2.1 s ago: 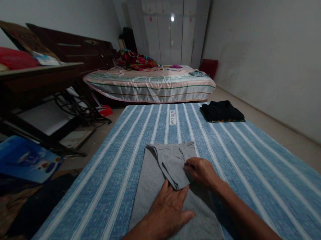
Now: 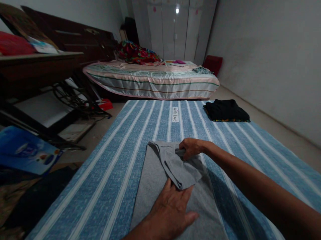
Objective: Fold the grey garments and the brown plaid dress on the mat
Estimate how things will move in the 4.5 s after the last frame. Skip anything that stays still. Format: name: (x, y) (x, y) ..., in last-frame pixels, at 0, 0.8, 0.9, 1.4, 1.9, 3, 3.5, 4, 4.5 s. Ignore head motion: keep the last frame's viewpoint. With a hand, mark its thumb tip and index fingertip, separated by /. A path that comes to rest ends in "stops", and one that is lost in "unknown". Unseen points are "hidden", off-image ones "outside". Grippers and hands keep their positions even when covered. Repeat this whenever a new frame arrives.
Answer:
grey garment: (176, 184) (175, 184) (174, 183) (175, 179) (174, 176) (174, 179) stops
left hand: (197, 218)/(196, 183) (200, 217)/(197, 182) (200, 218)/(197, 184) (191, 200)/(200, 187) (192, 193)/(198, 182) (192, 197)/(196, 186) (194, 208)/(196, 188) (198, 219)/(196, 188) (198, 218)/(196, 184)
right hand: (185, 160)/(184, 157) (184, 166)/(184, 163) (187, 172)/(186, 169) (190, 179)/(183, 176) (187, 176)/(186, 171) (182, 147)/(184, 146) (194, 145)/(187, 144) (195, 142)/(196, 143) (196, 140)/(195, 140)

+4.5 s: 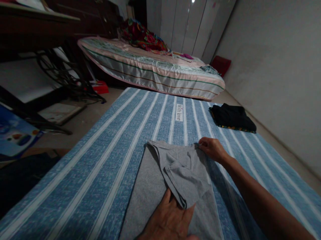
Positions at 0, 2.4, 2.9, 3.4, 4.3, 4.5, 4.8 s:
grey garment: (175, 189) (177, 190) (180, 186) stops
right hand: (202, 146)/(199, 145) (185, 221)/(181, 213) (196, 212)/(189, 197) (202, 207)/(189, 200) (208, 183)/(208, 171) (204, 182)/(201, 180) (205, 196)/(196, 195)

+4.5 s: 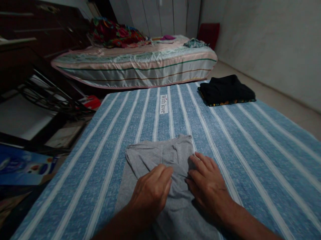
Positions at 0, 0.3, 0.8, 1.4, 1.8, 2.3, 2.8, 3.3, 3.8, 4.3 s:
grey garment: (164, 191) (163, 191) (163, 192) (164, 194) (164, 195) (165, 196) (166, 198) (166, 201) (166, 203) (166, 199)
left hand: (168, 179)/(175, 174) (165, 179)/(175, 173) (165, 181)/(170, 188) (165, 182)/(170, 186) (165, 182)/(169, 186) (165, 181)/(169, 186) (165, 181)/(170, 183) (165, 181)/(173, 177) (166, 180)/(173, 178) (169, 182)/(178, 178)
right hand: (192, 177)/(189, 176) (187, 197)/(178, 197) (186, 190)/(172, 182) (178, 192)/(172, 171) (175, 187)/(172, 167) (174, 184)/(172, 164) (175, 181)/(173, 165) (178, 188)/(177, 178) (184, 177)/(182, 169) (189, 148)/(190, 136)

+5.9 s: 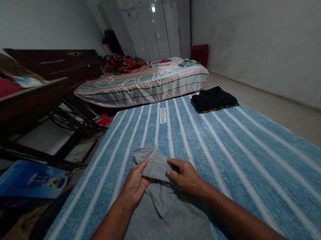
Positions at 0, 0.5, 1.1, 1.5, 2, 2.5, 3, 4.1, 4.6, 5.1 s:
left hand: (149, 161)/(154, 157) (144, 163)/(149, 156) (143, 163)/(147, 155) (142, 163)/(147, 155) (142, 163)/(147, 155) (148, 155)/(153, 153) (165, 144)/(167, 145) (168, 181)/(168, 184) (170, 192)/(172, 188) (171, 194)/(175, 187)
right hand: (167, 172)/(163, 168) (165, 189)/(165, 175) (167, 190)/(170, 183) (167, 189)/(167, 181) (167, 191)/(170, 184) (167, 192)/(169, 180) (175, 167)/(174, 167) (174, 166)/(178, 166) unknown

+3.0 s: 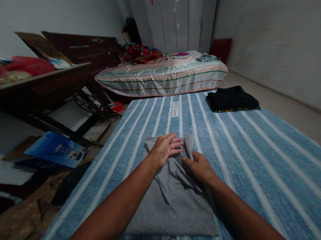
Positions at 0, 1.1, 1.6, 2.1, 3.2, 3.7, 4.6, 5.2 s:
left hand: (177, 136)/(179, 138) (177, 170)/(176, 173) (177, 181)/(179, 178) (177, 183)/(182, 177) (177, 184)/(181, 179) (178, 184)/(180, 179) (175, 173)/(179, 167) (168, 159)/(172, 160)

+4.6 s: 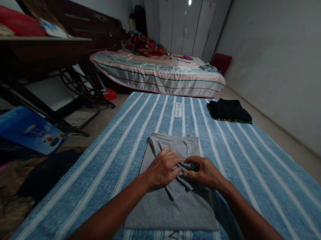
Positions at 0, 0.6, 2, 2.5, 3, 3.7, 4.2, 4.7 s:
grey garment: (174, 179) (173, 178) (174, 180) (173, 179) (171, 178) (172, 170) stops
left hand: (180, 170)/(184, 165) (173, 155)/(177, 157) (160, 148)/(162, 151) (155, 152)/(155, 153) (156, 151)/(162, 145) (163, 140)/(164, 141) (162, 143)/(163, 145) (165, 142)/(168, 138)
right hand: (186, 170)/(185, 164) (189, 159)/(191, 163) (185, 193)/(181, 191) (180, 195)/(173, 196) (199, 143)/(196, 147) (193, 141)/(190, 138) (194, 143)/(192, 144) (196, 137)/(195, 136)

